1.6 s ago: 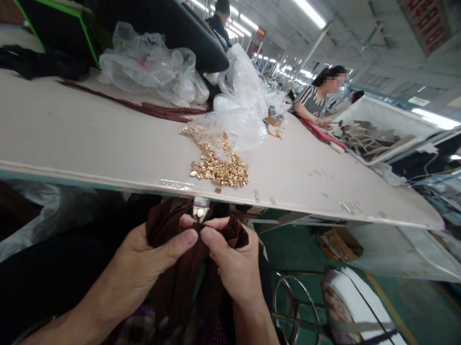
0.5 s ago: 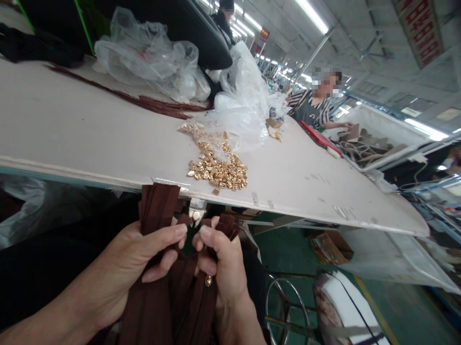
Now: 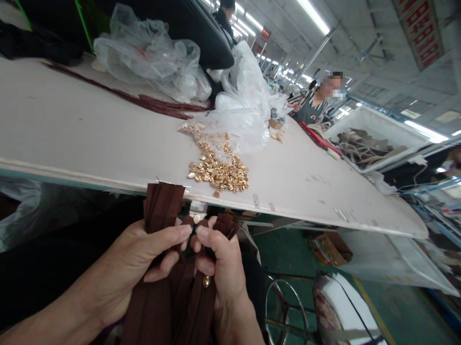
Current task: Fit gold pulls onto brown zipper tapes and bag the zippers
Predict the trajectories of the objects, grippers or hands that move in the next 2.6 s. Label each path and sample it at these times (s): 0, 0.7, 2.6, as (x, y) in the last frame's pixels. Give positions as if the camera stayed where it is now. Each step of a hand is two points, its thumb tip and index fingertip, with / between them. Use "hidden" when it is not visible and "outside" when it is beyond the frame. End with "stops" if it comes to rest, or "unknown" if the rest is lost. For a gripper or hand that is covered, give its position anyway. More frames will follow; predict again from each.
bundle of brown zippers with gold pulls: (223, 230) (225, 227) (251, 215)
left hand: (196, 228)/(187, 247) (199, 220)/(187, 233) unknown
right hand: (198, 230)/(202, 241) (200, 220)/(203, 232) (228, 203)/(228, 217)

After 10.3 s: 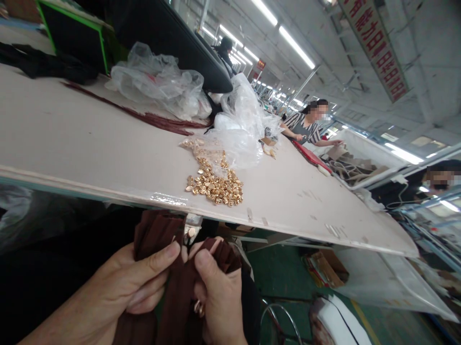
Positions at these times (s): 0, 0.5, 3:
bundle of brown zipper tapes: (155, 240) (153, 228) hidden
bundle of brown zippers with gold pulls: (224, 259) (217, 247) (218, 239)
left hand: (175, 250)/(169, 265) (186, 238)/(168, 263) unknown
right hand: (196, 250)/(193, 262) (195, 244)/(195, 259) (195, 233)/(195, 251)

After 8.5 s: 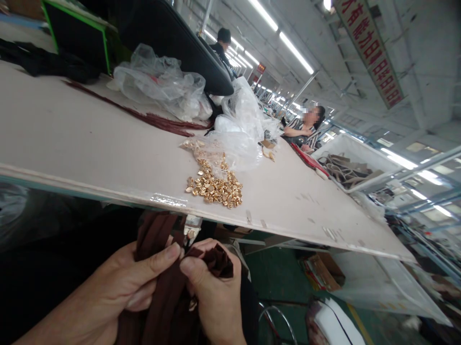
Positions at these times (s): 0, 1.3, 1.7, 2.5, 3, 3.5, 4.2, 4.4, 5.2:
bundle of brown zipper tapes: (157, 240) (158, 228) (162, 229) (169, 232) (158, 233) (159, 234) (166, 240) (167, 238) hidden
bundle of brown zippers with gold pulls: (218, 263) (215, 243) (221, 242) (213, 221) (212, 207) (226, 225) (204, 278) (206, 269) (227, 255)
left hand: (179, 247)/(173, 258) (191, 237)/(179, 242) unknown
right hand: (183, 256)/(191, 265) (193, 237)/(189, 254) (197, 229)/(197, 249) (191, 213)/(186, 217) (203, 200)/(204, 203) (202, 218)/(201, 217) (186, 257)/(179, 243) (188, 250)/(178, 241) (190, 248)/(195, 254)

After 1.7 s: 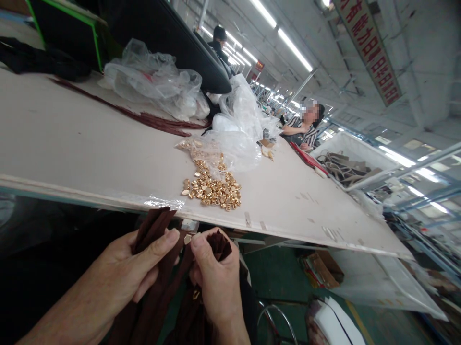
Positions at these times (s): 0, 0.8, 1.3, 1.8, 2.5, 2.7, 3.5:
bundle of brown zipper tapes: (157, 236) (164, 238) (153, 238) (154, 240) (161, 246) (162, 244) hidden
bundle of brown zippers with gold pulls: (219, 247) (210, 227) (210, 210) (224, 231) (200, 288) (202, 278) (225, 263)
right hand: (193, 235)/(194, 255) (186, 219)/(181, 223) (200, 203)/(202, 206) (199, 223)/(197, 222) (182, 264)/(174, 251) (184, 258)/(173, 249) (185, 256)/(191, 262)

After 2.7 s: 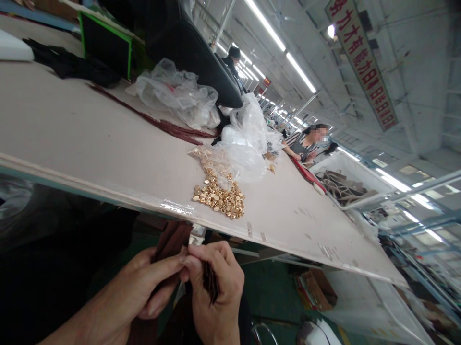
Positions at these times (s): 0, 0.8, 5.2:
bundle of brown zippers with gold pulls: (210, 281) (231, 268) (220, 266)
right hand: (193, 260)/(185, 250) (197, 258)/(199, 265) (192, 250)/(192, 263)

